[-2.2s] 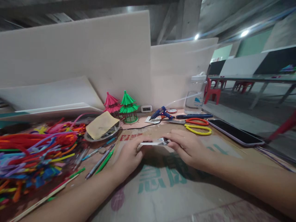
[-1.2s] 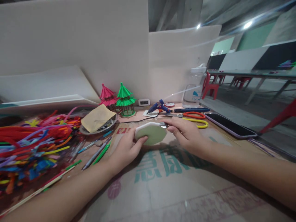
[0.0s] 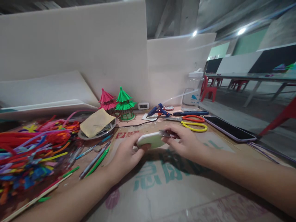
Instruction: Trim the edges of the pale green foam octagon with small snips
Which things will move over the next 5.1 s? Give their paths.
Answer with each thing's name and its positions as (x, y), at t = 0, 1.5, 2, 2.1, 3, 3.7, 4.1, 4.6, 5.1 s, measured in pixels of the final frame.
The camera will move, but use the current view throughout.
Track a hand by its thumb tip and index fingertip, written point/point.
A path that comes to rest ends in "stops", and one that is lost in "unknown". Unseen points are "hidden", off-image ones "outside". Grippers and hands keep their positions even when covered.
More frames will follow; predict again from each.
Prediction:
left hand: (147, 144)/(147, 141) (145, 140)/(145, 136) (145, 139)/(145, 135) (145, 140)/(146, 136) (145, 141)/(147, 137) (145, 140)/(146, 137) (146, 144)/(149, 140) stops
right hand: (163, 137)/(161, 134) (166, 133)/(161, 131) (166, 133)/(161, 128) (165, 133)/(161, 129) (165, 133)/(160, 131) (166, 132)/(161, 128) (163, 136)/(159, 132) stops

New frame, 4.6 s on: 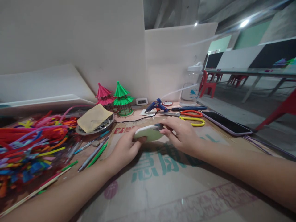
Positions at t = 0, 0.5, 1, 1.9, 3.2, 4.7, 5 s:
small metal snips: (161, 126) (159, 127) (159, 127) (159, 126) (159, 133) (157, 135) (162, 124)
left hand: (144, 137)/(146, 134) (143, 140)/(146, 136) (144, 140)/(146, 136) (144, 139)/(146, 136) (139, 138)/(145, 132) (139, 140)/(147, 135) (141, 137)/(146, 133)
right hand: (161, 130)/(158, 127) (160, 130)/(156, 127) (160, 130)/(158, 128) (160, 127)/(155, 125) (160, 135)/(155, 132) (159, 137)/(153, 134) (162, 129)/(156, 122)

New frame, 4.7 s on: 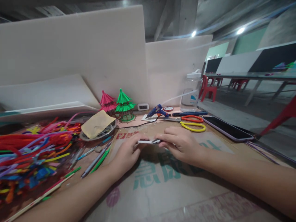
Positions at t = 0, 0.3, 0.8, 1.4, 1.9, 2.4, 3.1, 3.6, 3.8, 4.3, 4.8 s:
pale green foam octagon: (148, 142) (149, 137) (149, 135) (149, 137) (148, 137) (149, 141) (149, 141) (149, 136) (149, 136) (146, 136) (149, 138)
small metal snips: (158, 141) (164, 130) (163, 132) (162, 135) (161, 135) (160, 140) (160, 138) (166, 127) (167, 129) (163, 131) (167, 135)
left hand: (141, 146)/(149, 141) (143, 142)/(148, 138) (143, 139)/(146, 135) (142, 140)/(147, 136) (141, 141)/(147, 137) (138, 146)/(149, 139) (138, 146)/(149, 138) (145, 141)/(146, 136) (146, 140)/(145, 136) (143, 139)/(145, 135) (147, 142)/(146, 136)
right hand: (161, 143)/(155, 140) (163, 135)/(158, 129) (164, 135)/(157, 129) (164, 137)/(158, 134) (164, 138)/(159, 133) (162, 143)/(155, 138) (163, 142)/(158, 140) (166, 131)/(161, 127) (163, 133)/(161, 130) (166, 132)/(160, 128) (162, 138)/(161, 135)

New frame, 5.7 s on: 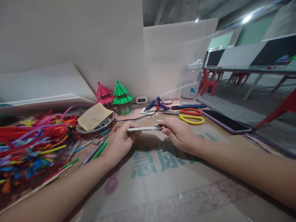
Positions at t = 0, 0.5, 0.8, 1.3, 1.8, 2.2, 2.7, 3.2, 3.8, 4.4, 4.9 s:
small metal snips: (160, 126) (160, 127) (160, 127) (159, 130) (158, 130) (159, 131) (163, 121) (163, 121) (166, 117) (170, 118) (196, 167)
left hand: (140, 130)/(139, 130) (141, 131)/(139, 131) (140, 130)/(139, 131) (142, 131)/(141, 132) (140, 132)/(142, 131) (141, 133)/(143, 132) (143, 132)/(142, 125) (144, 135)/(143, 126) (144, 133)/(142, 126) (140, 129)/(141, 127) (138, 123)/(140, 124)
right hand: (162, 129)/(157, 126) (162, 130)/(158, 128) (162, 129)/(157, 127) (162, 131)/(157, 130) (160, 132)/(156, 130) (161, 132)/(156, 131) (164, 122)/(159, 120) (163, 123)/(159, 121) (165, 119)/(160, 119) (162, 119)/(162, 128) (183, 153)/(200, 172)

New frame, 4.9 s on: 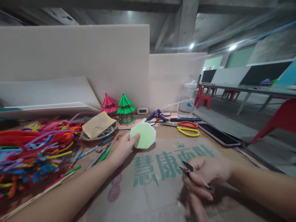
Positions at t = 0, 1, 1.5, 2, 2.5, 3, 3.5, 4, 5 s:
pale green foam octagon: (143, 136) (143, 134) (143, 136) (146, 137) (146, 138) (146, 140) (146, 139) (148, 141) (148, 140)
small metal snips: (193, 173) (226, 158) (173, 120) (160, 132) (162, 136) (160, 139) (160, 137) (160, 141) (161, 138)
left hand: (142, 132)/(142, 133) (143, 133)/(141, 134) (140, 135)/(139, 135) (143, 137)/(143, 135) (139, 141)/(142, 138) (137, 143)/(143, 139) stops
right hand: (182, 160)/(197, 179) (214, 156)/(214, 186) (164, 121)/(163, 130) (155, 134)/(154, 137) (164, 139)/(158, 136) (162, 141)/(156, 138) (163, 139)/(157, 137) (162, 144)/(155, 139) (163, 141)/(156, 137)

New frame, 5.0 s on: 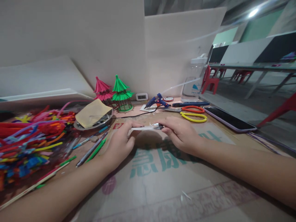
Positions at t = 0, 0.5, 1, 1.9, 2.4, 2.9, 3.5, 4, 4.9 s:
small metal snips: (160, 126) (156, 131) (162, 118) (161, 123) (160, 124) (160, 124) (158, 127) (165, 121) (166, 136)
left hand: (134, 134)/(142, 127) (136, 136)/(144, 130) (140, 132)/(142, 127) (141, 134)/(143, 128) (139, 136)/(144, 131) (140, 136)/(144, 131) (140, 138)/(144, 136) (141, 135)/(143, 132) (138, 137)/(147, 131)
right hand: (162, 129)/(155, 124) (158, 134)/(151, 128) (164, 121)/(157, 118) (161, 126)/(155, 120) (161, 128)/(156, 122) (161, 129)/(156, 123) (159, 132)/(154, 126) (163, 123)/(158, 117) (162, 135)/(155, 135)

